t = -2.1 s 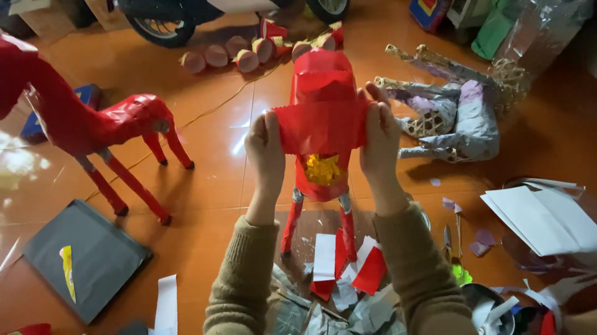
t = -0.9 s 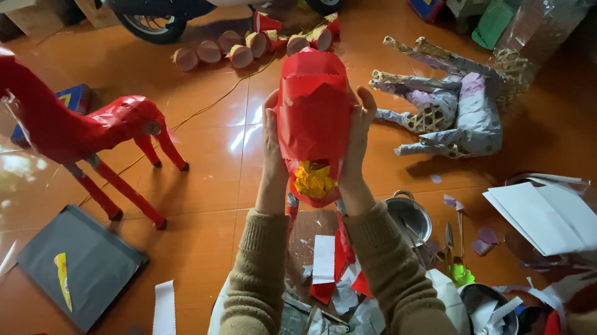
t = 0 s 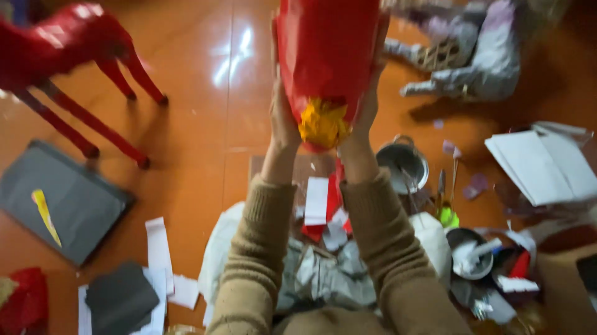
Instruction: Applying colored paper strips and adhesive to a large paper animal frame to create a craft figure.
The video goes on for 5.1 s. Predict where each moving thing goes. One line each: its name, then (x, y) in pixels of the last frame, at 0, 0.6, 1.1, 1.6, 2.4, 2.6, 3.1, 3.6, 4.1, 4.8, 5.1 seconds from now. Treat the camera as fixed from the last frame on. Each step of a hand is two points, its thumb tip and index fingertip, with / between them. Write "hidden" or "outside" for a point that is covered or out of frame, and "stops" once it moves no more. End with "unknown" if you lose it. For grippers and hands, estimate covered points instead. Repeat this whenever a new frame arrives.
red paper horse with gold foil muzzle: (325, 79) (329, 108) stops
long red paper strip with white back: (330, 205) (330, 205) (330, 205) (334, 201) (330, 205) (324, 216) (324, 206) (322, 201) (303, 201) (293, 202) (297, 201)
short red paper strip with white back: (317, 201) (317, 201) (324, 212) (363, 214) (356, 217) stops
thin glue brush: (409, 189) (409, 189) (409, 189) (409, 189) (409, 189) (409, 189) (406, 184) (383, 194) (385, 201) (312, 201) (323, 238)
left hand: (285, 89)/(283, 67) (303, 221)/(303, 218) (306, 237)/(307, 235) (327, 240)/(311, 226) (323, 230)/(318, 228) (319, 218)/(319, 217) (312, 229)/(311, 227) (306, 218)/(307, 219) (315, 228)/(308, 226) (309, 232)/(308, 230) (305, 230)/(306, 231)
right hand: (395, 79)/(406, 48) (334, 248)/(331, 243) (334, 238)/(330, 234) (369, 230)/(369, 224) (340, 244)/(338, 223) (325, 226)/(327, 219) (399, 199)/(400, 199) (378, 209)/(379, 207) (394, 228)/(384, 225) (327, 228)/(318, 212) (346, 263)/(341, 253)

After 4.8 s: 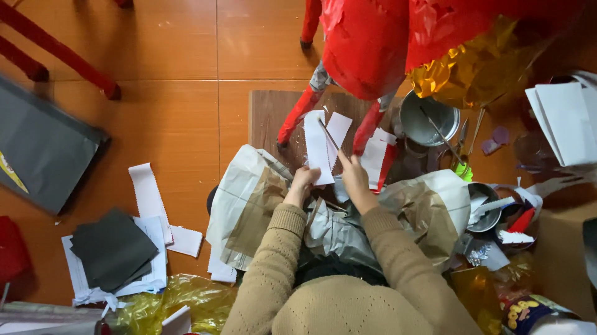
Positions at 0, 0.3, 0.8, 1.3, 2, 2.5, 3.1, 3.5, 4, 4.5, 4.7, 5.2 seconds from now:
red paper horse with gold foil muzzle: (396, 42) (396, 42) (396, 42) (396, 42) (396, 42) (396, 42) (396, 42) (396, 42) outside outside outside outside
long red paper strip with white back: (318, 147) (319, 144) (322, 143) (328, 149) (331, 139) (380, 164) (478, 120) outside outside outside outside outside
thin glue brush: (334, 142) (346, 186) (362, 178) (349, 136) (350, 161) (446, 142) (469, 160) stops
left hand: (322, 171)/(320, 167) (317, 168)/(316, 167) (318, 162)/(315, 164) (326, 166)/(321, 168) (321, 161)/(325, 158) (359, 159)/(363, 153) (338, 118)/(346, 105) outside outside outside outside outside
right hand: (345, 170)/(337, 152) (367, 211)/(361, 201) (374, 203)/(370, 195) (356, 155)/(350, 147) (369, 186)/(364, 175) (406, 157)/(412, 137) outside (555, 4)/outside outside outside outside outside

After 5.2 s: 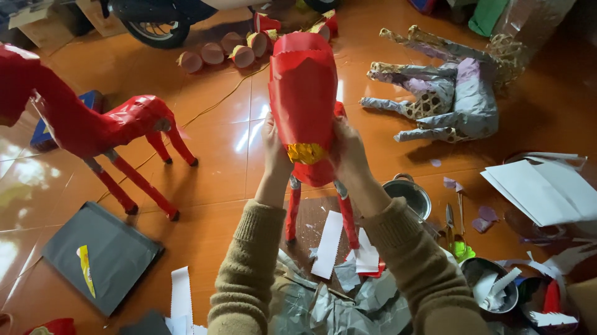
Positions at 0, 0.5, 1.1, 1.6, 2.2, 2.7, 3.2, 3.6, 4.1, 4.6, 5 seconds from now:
red paper horse with gold foil muzzle: (306, 119) (309, 119) (318, 121) (322, 124) (323, 124) (324, 153) stops
long red paper strip with white back: (306, 123) (307, 128) (318, 131) (321, 135) (323, 137) hidden hidden hidden hidden hidden hidden
long white-backed paper strip: (327, 244) (327, 244) (327, 244) (327, 244) (327, 244) (327, 244) (334, 258) (331, 257) (326, 251) (323, 250) (326, 243)
thin glue brush: (406, 220) (406, 220) (406, 220) (406, 220) (406, 220) (406, 220) (413, 224) (404, 241) (389, 229) (390, 283) (414, 276)
left hand: (276, 106)/(287, 110) (289, 114)/(298, 114) (278, 114)/(300, 105) (276, 116)/(302, 108) (280, 125)/(307, 120) (305, 228)/(306, 229) (327, 275)/(318, 270) (322, 272)/(317, 268) (321, 268)/(319, 270) (320, 271)/(316, 274) (325, 272)/(316, 266)
right hand: (332, 120)/(324, 117) (334, 131)/(324, 129) (354, 119)/(355, 98) (359, 127)/(349, 114) (363, 132)/(354, 106) (363, 241)/(363, 229) (407, 245)/(411, 236) (406, 254)/(409, 256) (395, 246)/(390, 244) (401, 283)/(393, 277) (421, 280)/(412, 274)

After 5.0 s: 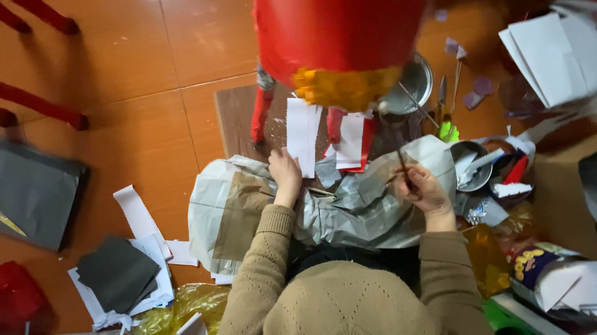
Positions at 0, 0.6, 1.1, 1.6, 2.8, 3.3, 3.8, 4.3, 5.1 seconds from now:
short red paper strip with white back: (350, 142) (356, 141) (299, 146) (287, 145) (289, 147) (288, 149) (295, 151) (291, 150) (287, 138)
thin glue brush: (404, 169) (419, 140) (353, 178) (289, 147) (331, 186) (287, 144) (297, 145) (308, 149) (325, 175)
left hand: (299, 159)/(288, 154) (355, 160)/(347, 159) (300, 160)/(297, 159) (292, 159)/(284, 158) (283, 154)/(282, 151) (287, 157)/(287, 154) (288, 157)/(288, 155) (287, 156)/(288, 154) (274, 142)/(279, 137)
right hand: (409, 170)/(400, 164) (419, 176)/(411, 169) (374, 198)/(369, 198) (311, 157)/(302, 155) (342, 202)/(333, 189) (308, 163)/(298, 154) (317, 164)/(308, 154) (326, 170)/(318, 158) (348, 200)/(338, 186)

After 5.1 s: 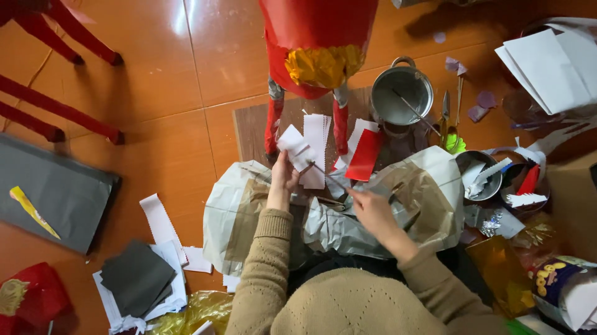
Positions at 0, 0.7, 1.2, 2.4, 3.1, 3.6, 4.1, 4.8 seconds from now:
red paper horse with gold foil muzzle: (317, 42) (317, 42) (317, 42) outside outside outside outside outside
short red paper strip with white back: (297, 147) (310, 139) (318, 142) (305, 21) (306, 37) (305, 50) hidden hidden
thin glue brush: (331, 178) (392, 112) (439, 152) stops
left hand: (284, 151)/(289, 146) (292, 144)/(305, 139) (309, 152)/(303, 136) outside/(236, 20) outside (231, 4)/outside (216, 40)/outside (291, 84)/(250, 17)
right hand: (354, 202)/(344, 188) (380, 127)/(374, 119) (345, 145)/(342, 141) (375, 10)/(353, 7) (370, 15)/(340, 14) (304, 84)/(328, 7) (411, 33)/outside (359, 111)/(357, 79)

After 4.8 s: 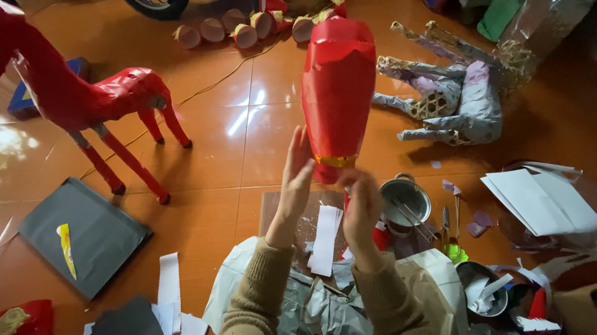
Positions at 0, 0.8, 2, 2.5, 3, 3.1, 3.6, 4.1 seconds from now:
left hand: (316, 160)/(300, 126) (344, 172)/(319, 132) (341, 169)/(319, 127) (343, 167)/(320, 127) (341, 168)/(317, 130) (341, 169)/(318, 130) (339, 164)/(317, 126) (333, 162)/(315, 125)
right hand: (355, 180)/(355, 162) (337, 186)/(336, 154) (328, 171)/(329, 179) (331, 165)/(332, 194) (329, 171)/(332, 200) (331, 173)/(332, 194) (338, 198)/(339, 160) (350, 177)/(346, 177)

